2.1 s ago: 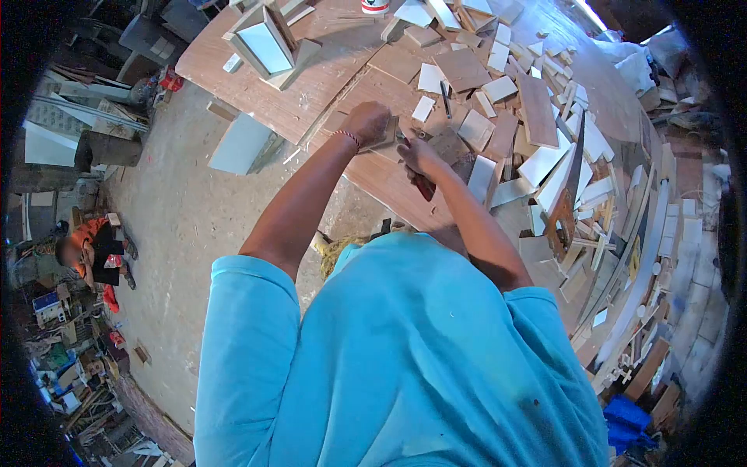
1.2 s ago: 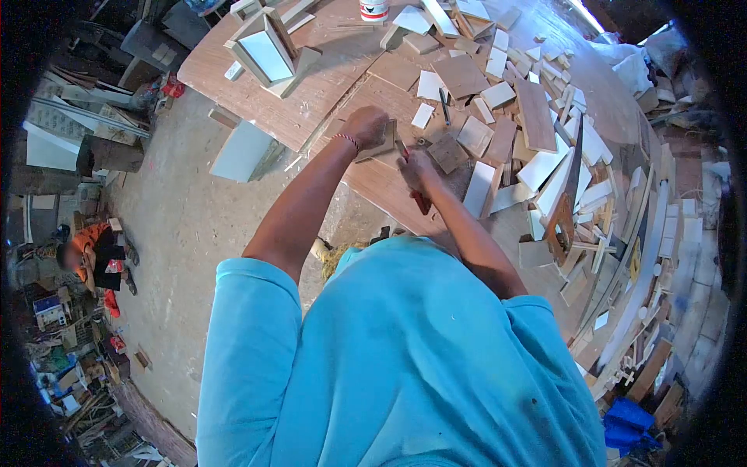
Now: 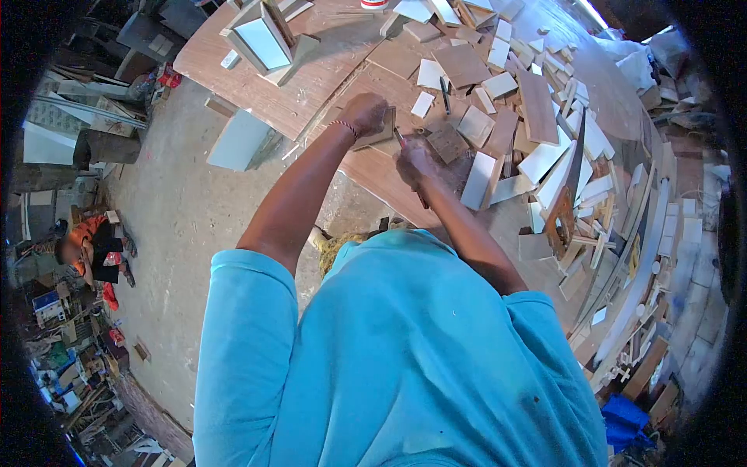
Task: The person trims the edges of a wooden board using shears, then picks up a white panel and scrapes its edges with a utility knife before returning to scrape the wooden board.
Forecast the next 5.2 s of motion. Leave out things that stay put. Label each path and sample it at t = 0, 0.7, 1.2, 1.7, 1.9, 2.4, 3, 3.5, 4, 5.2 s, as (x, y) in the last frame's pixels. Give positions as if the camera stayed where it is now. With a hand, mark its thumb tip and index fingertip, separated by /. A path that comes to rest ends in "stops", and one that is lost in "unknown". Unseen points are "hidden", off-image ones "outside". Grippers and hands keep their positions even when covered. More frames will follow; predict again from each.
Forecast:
small wooden board with white face: (375, 130) (373, 128) (376, 132) (377, 129) (376, 129) (377, 128) (375, 128) (375, 126) (374, 126) (365, 152)
red utility knife: (411, 168) (412, 167) (409, 165) (409, 165) (411, 164) (407, 158) (407, 155) (411, 165) (405, 155) (429, 137)
left hand: (373, 121)/(373, 118) (373, 119)/(373, 116) (378, 122)/(377, 119) (378, 122)/(376, 119) (378, 119)/(377, 115) (382, 123)/(376, 118) (378, 120)/(375, 118) (376, 118)/(373, 115) (374, 118)/(373, 116) (352, 138)/(353, 129)
right hand: (399, 149)/(403, 158) (398, 151)/(406, 153) (398, 140)/(403, 145) (401, 142)/(402, 149) (397, 140)/(402, 143) (398, 147)/(403, 150) (398, 151)/(403, 153) (395, 151)/(406, 152) (396, 158)/(402, 158) (418, 131)/(418, 132)

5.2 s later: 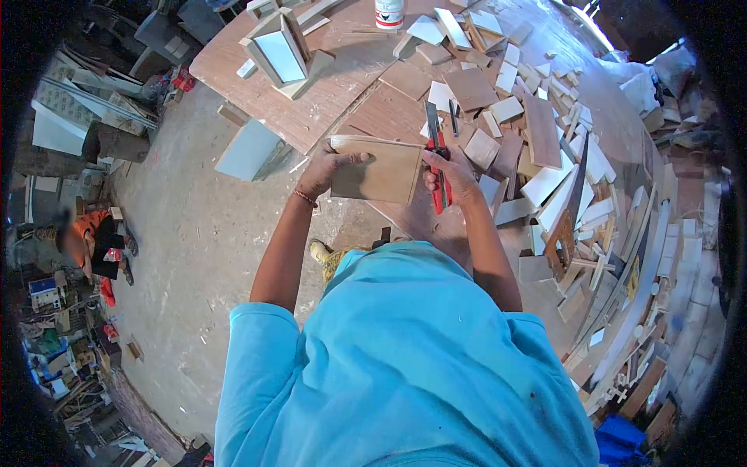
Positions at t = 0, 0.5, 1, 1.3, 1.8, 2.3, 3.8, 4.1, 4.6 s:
small wooden board with white face: (376, 170) (376, 168) (373, 165) (375, 167) (364, 152) (365, 143) (367, 134) (363, 141) (359, 145)
red utility knife: (438, 159) (438, 159) (425, 167) (431, 183) (414, 174) (410, 163) (414, 159) (410, 165) (405, 168)
left hand: (364, 155)/(365, 147) (370, 156)/(365, 141) (396, 192)/(388, 159) (372, 182)/(382, 165) (364, 167)/(372, 151) (369, 150)/(368, 148) (367, 140)/(368, 140) (363, 148)/(363, 147) (360, 151)/(360, 150)
right hand: (427, 152)/(427, 153) (422, 159)/(426, 158) (409, 160)/(416, 167) (423, 165)/(424, 180) (406, 171)/(414, 173) (405, 159)/(414, 164) (409, 157)/(418, 162) (407, 165)/(416, 170) (403, 170)/(409, 172)

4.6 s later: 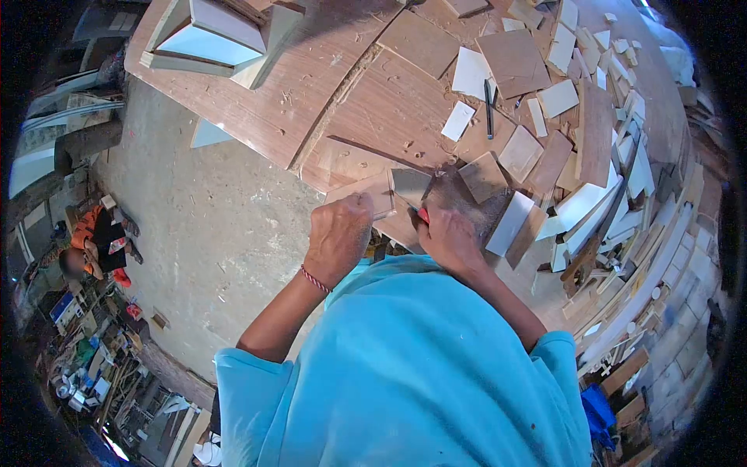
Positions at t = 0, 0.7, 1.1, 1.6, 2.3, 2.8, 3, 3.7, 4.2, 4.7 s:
small wooden board with white face: (358, 201) (357, 204) (359, 201) (358, 204) (359, 206) (366, 211) stops
red utility knife: (423, 215) (422, 217) (414, 201) (417, 202) (412, 199) (424, 207) (418, 198) (441, 223) (425, 208) (423, 197)
left hand: (362, 212)/(360, 210) (358, 218)/(363, 211) (361, 213)/(361, 210) (361, 215)/(362, 213) (362, 217)/(363, 216) (371, 218)/(368, 218) stops
right hand: (420, 221)/(429, 218) (421, 220)/(430, 217) (413, 204)/(421, 205) (417, 207)/(423, 208) (410, 202)/(417, 202) (423, 211)/(430, 212) (418, 201)/(425, 203) (440, 227)/(448, 226) (425, 214)/(432, 211) (421, 204)/(429, 204)

